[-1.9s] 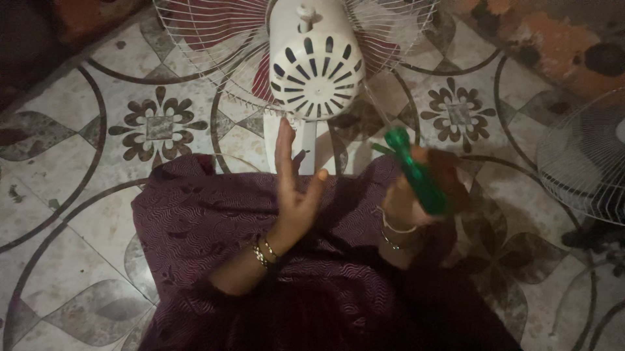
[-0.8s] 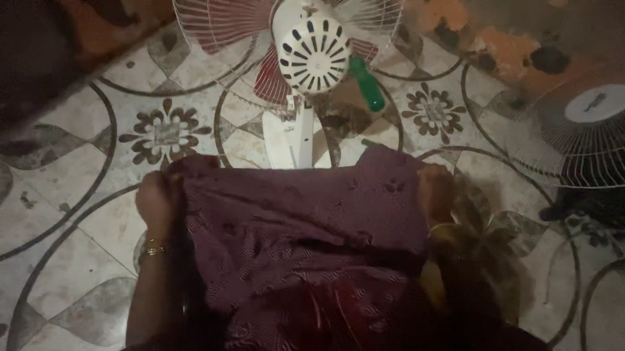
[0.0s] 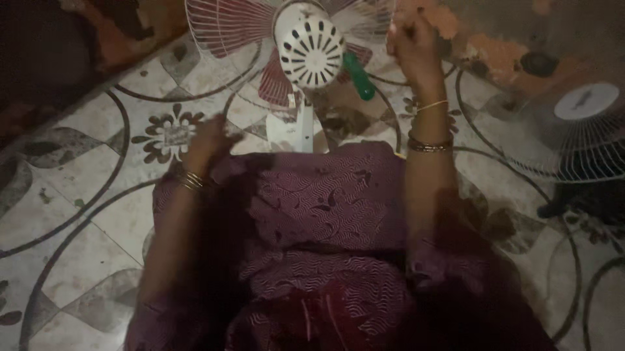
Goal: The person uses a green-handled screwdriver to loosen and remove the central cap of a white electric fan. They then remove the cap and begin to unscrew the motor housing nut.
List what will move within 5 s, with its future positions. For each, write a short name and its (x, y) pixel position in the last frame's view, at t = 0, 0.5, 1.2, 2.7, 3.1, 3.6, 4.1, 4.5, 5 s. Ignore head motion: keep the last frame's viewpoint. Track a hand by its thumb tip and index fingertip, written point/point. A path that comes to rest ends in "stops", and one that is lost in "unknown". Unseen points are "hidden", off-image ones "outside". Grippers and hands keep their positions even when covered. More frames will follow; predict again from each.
green-handled screwdriver: (354, 70) (362, 59) (380, 41) (401, 69) (391, 82) (376, 55) (375, 55) (364, 52) (374, 43)
white electric fan with red blades: (307, 29) (307, 29) (307, 29) (324, 28) (326, 30) (324, 12) (319, 20) (315, 18) (324, 11)
left hand: (241, 135)/(223, 118) (312, 182)/(309, 166) (319, 181)/(317, 173) (324, 132)/(316, 93) (325, 133)/(318, 93) (338, 111)/(328, 69) (332, 98)/(340, 67) (320, 118)/(328, 80) (317, 112)/(321, 84)
right hand: (393, 31)/(395, 37) (380, 97)/(366, 51) (386, 74)/(398, 55) (423, 105)/(449, 96) (393, 126)/(414, 110) (353, 75)/(373, 55) (351, 90)/(368, 57) (359, 91)/(379, 67) (353, 81)/(376, 52)

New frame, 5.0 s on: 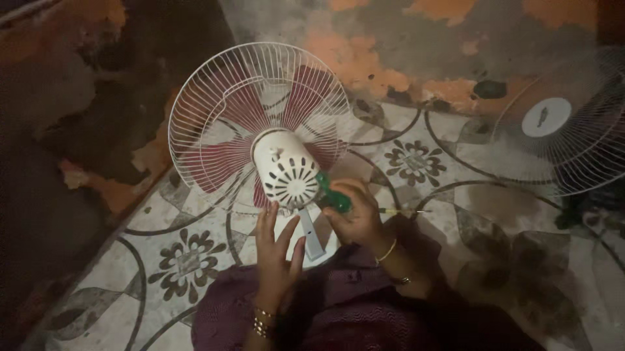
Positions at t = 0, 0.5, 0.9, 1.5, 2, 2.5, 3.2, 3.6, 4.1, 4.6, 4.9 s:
green-handled screwdriver: (330, 191) (330, 205) (336, 206) (342, 211) (352, 222) (363, 233) (348, 203) (324, 225) (319, 239) (314, 256) (314, 256)
left hand: (303, 239)/(298, 216) (321, 216)/(301, 188) (330, 215)/(298, 183) (324, 215)/(298, 187) (327, 215)/(299, 189) (330, 219)/(288, 190) (266, 216)/(273, 203) (262, 223)/(269, 215) (270, 220)/(274, 214) (256, 176)/(266, 169) (267, 164)/(279, 162)
right hand: (324, 212)/(335, 183) (324, 226)/(336, 202) (335, 220)/(348, 208) (335, 225)/(354, 210) (353, 235)/(368, 220) (370, 247)/(382, 235) (342, 203)/(346, 195) (316, 225)/(321, 216) (315, 235)/(312, 226) (303, 161)/(301, 145) (289, 160)/(286, 146)

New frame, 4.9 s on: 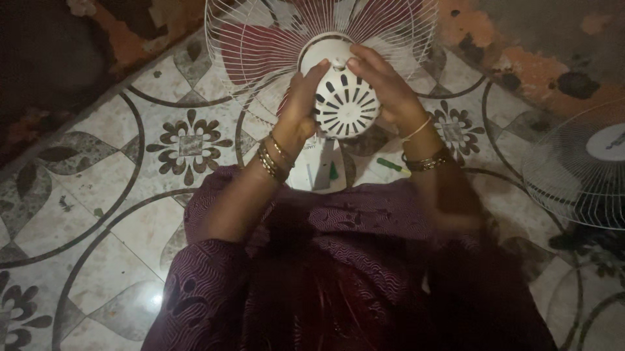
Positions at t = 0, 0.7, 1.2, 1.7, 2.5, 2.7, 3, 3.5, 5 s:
white electric fan with red blades: (334, 66) (333, 73) (332, 74) (336, 72) (342, 79) (347, 79) (342, 80) (348, 78) (346, 73)
left hand: (322, 61)/(333, 66) (350, 111)/(344, 64) (354, 114)/(347, 68) (360, 110)/(351, 72) (352, 113)/(352, 68) (356, 113)/(353, 69) (354, 111)/(349, 70) (312, 89)/(314, 68) (320, 84)/(314, 86)
right hand: (352, 62)/(347, 50) (327, 148)/(340, 89) (329, 148)/(353, 96) (337, 153)/(366, 88) (419, 98)/(393, 86) (410, 117)/(393, 97) (322, 164)/(341, 133) (329, 131)/(341, 117) (378, 56)/(360, 56)

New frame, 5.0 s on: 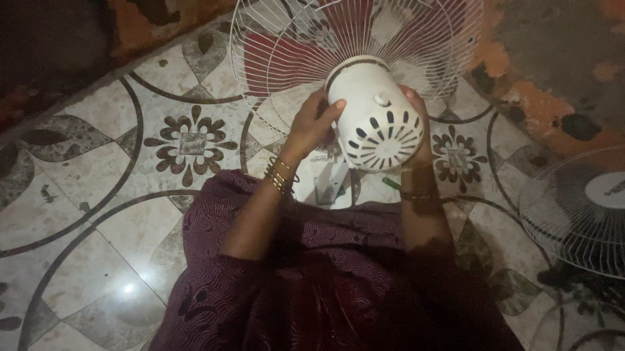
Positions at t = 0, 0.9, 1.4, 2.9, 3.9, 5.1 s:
green-handled screwdriver: (341, 189) hidden hidden hidden (481, 118) (430, 93)
left hand: (341, 106)/(332, 104) (347, 143)/(324, 87) (345, 133)/(324, 85) (391, 137)/(376, 86) (394, 136)/(375, 89) (398, 136)/(371, 84)
right hand: (409, 89)/(386, 82) (362, 143)/(373, 93) (360, 148)/(371, 100) (356, 196)/(358, 192) (516, 114)/(552, 59) (500, 48)/(501, 12)

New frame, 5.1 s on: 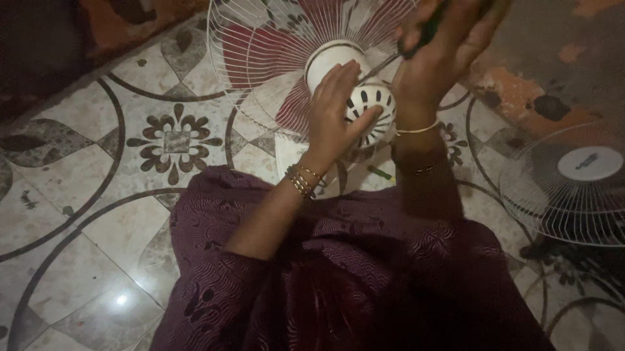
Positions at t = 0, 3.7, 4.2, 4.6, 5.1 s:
green-handled screwdriver: (412, 41) hidden (423, 60) (380, 56) (427, 65)
left hand: (382, 113)/(354, 65) (323, 92)/(349, 92) (343, 99)/(346, 100) (360, 119)/(342, 109) (387, 122)/(371, 56)

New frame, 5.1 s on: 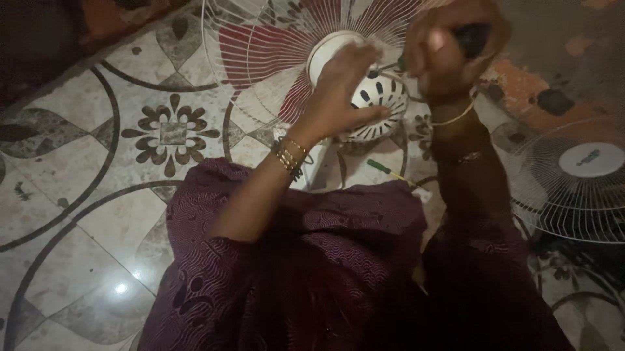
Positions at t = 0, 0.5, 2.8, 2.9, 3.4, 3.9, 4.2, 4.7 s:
green-handled screwdriver: (430, 56) (402, 54) (421, 33) (419, 49) (409, 101) (453, 78) (561, 111) (365, 124)
left hand: (388, 115)/(373, 46) (390, 107)/(378, 60) (391, 92)/(376, 56) (394, 93)/(377, 57) (399, 94)/(381, 53) (332, 85)/(315, 76) (317, 71)/(319, 73) (344, 78)/(335, 60)
right hand: (423, 49)/(415, 53) (357, 32)/(370, 28) (417, 11)/outside (436, 23)/(448, 4) (452, 128)/(434, 118) (432, 68)/(433, 62) (507, 97)/(497, 87) (335, 131)/(419, 98)

